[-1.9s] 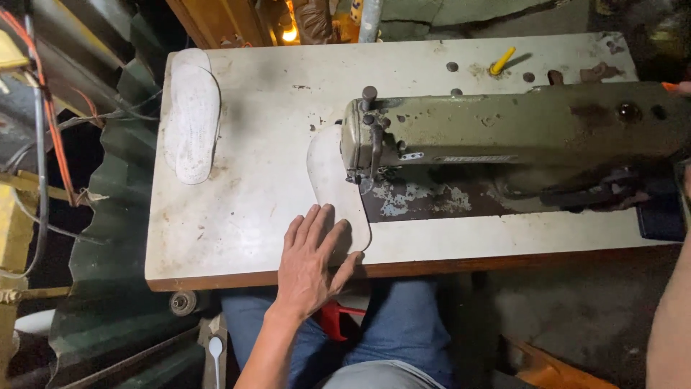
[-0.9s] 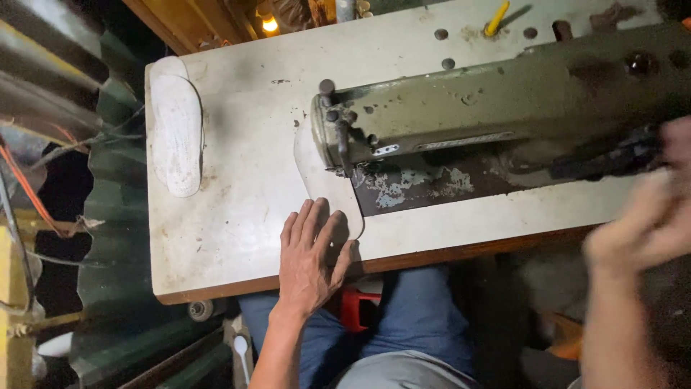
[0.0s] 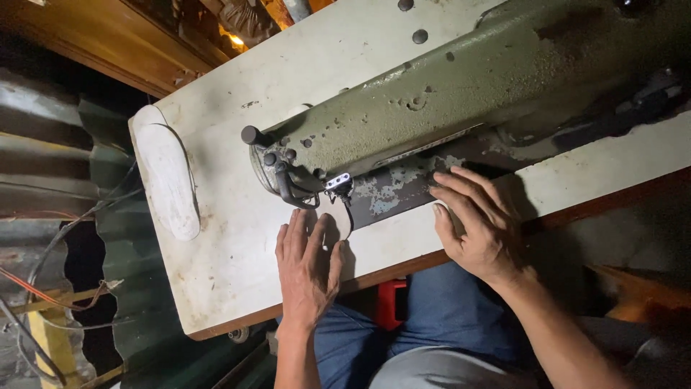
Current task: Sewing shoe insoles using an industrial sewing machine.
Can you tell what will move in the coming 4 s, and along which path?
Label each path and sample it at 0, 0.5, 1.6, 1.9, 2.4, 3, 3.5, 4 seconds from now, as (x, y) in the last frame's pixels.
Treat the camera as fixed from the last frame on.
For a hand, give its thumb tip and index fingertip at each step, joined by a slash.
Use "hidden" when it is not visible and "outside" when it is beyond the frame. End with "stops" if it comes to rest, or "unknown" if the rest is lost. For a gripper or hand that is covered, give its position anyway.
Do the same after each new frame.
white shoe insole: (322, 205) (325, 207) (306, 160) (300, 156) (279, 156) (257, 181) (269, 202) (283, 225)
left hand: (339, 245)/(327, 218) (336, 239)/(325, 211) (337, 224)/(319, 196) (296, 198)/(300, 183) (300, 196)/(289, 177) (304, 215)/(286, 201) (306, 236)/(288, 216) (323, 260)/(302, 237)
right hand: (440, 203)/(432, 189) (364, 233)/(357, 210) (355, 238)/(350, 201) (355, 237)/(348, 200) (351, 237)/(349, 204) (351, 236)/(350, 207) (350, 234)/(350, 205) (351, 237)/(344, 198)

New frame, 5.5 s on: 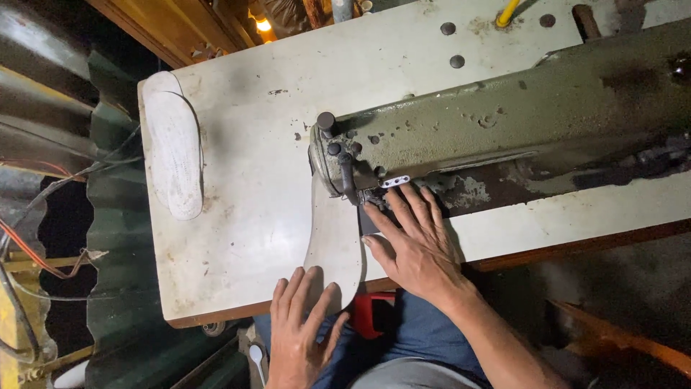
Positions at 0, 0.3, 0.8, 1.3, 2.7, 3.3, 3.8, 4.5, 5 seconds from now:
white shoe insole: (336, 225) (336, 223) (340, 219) (341, 211) (338, 203) (336, 197) (332, 183) (328, 173) (325, 167)
left hand: (346, 315)/(333, 284) (346, 312)/(335, 284) (348, 303)/(340, 278) (345, 295)/(338, 268) (341, 270)/(333, 247) (339, 260)/(331, 239) (339, 252)/(331, 231) (336, 241)/(329, 220) (336, 234)/(329, 214)
right hand: (367, 240)/(366, 205) (369, 238)/(366, 204) (380, 233)/(366, 206) (382, 235)/(366, 208) (383, 235)/(367, 208) (383, 235)/(367, 208) (377, 236)/(365, 208) stops

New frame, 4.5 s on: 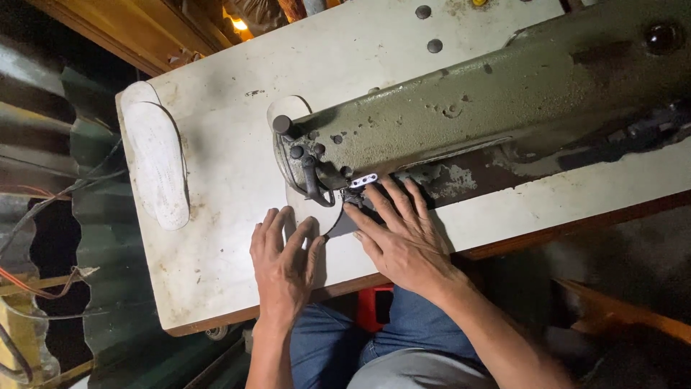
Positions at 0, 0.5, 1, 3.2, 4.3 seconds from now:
white shoe insole: (303, 173) (299, 167) (292, 163) (270, 170) (267, 191)
left hand: (320, 241)/(311, 220) (319, 233)/(310, 214) (321, 227)/(307, 209) (265, 359)/(254, 327) (321, 225)/(307, 199)

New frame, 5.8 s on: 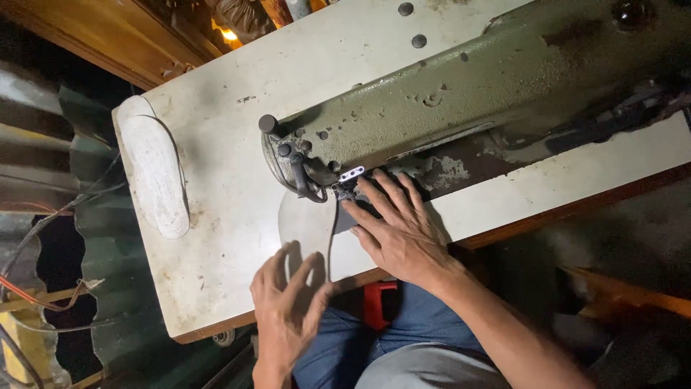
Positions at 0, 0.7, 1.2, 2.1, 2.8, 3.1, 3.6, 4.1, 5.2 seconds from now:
white shoe insole: (308, 243) (325, 245) (323, 238) (321, 225) (321, 219) (321, 215) (320, 212) (318, 208) (312, 198)
left hand: (333, 289)/(315, 256) (358, 316)/(344, 278) (351, 309)/(336, 271) (348, 297)/(332, 257) (349, 285)/(332, 252) (350, 284)/(332, 250) (346, 279)/(332, 250) (346, 277)/(328, 246) (345, 265)/(327, 238)

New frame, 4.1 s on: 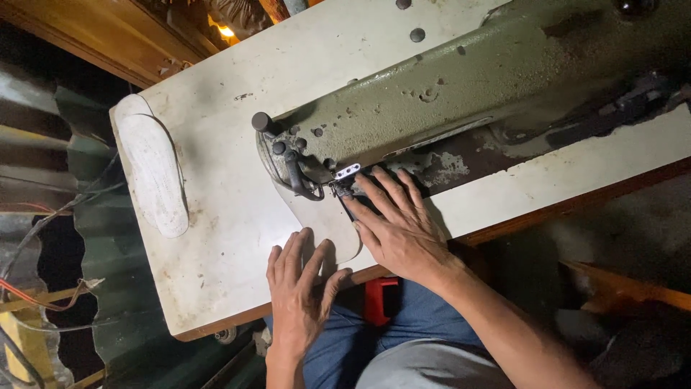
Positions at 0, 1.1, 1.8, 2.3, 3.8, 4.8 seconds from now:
white shoe insole: (315, 205) (310, 196) (307, 189) (308, 178) (296, 181) (290, 170)
left hand: (344, 275)/(326, 244) (343, 263)/(324, 235) (338, 251)/(321, 229) (334, 246)/(318, 226) (337, 233)/(318, 223) (327, 215)/(303, 191)
right hand: (357, 223)/(344, 197) (359, 221)/(344, 199) (359, 222)/(344, 198) (357, 225)/(346, 198) (633, 206)/(622, 170) (442, 206)/(434, 185)

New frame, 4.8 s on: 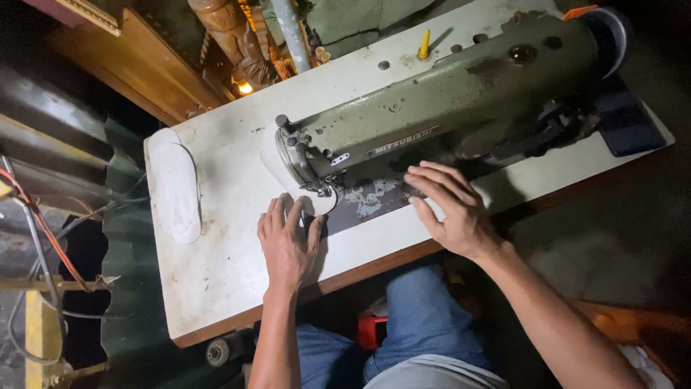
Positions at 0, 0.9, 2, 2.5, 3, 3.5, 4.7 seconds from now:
white shoe insole: (294, 180) (290, 169) (271, 156) (254, 158) (232, 150) (158, 199) hidden
left hand: (323, 217)/(304, 200) (314, 209)/(306, 196) (300, 196)/(293, 189) (284, 185)/(247, 181) (216, 193)/(217, 194) (157, 231)/(122, 229) (356, 275)/(358, 263)
right hand: (413, 196)/(406, 179) (394, 204)/(394, 180) (396, 202)/(398, 180) (390, 205)/(394, 183) (392, 204)/(395, 183) (395, 204)/(397, 185) (416, 204)/(413, 192)

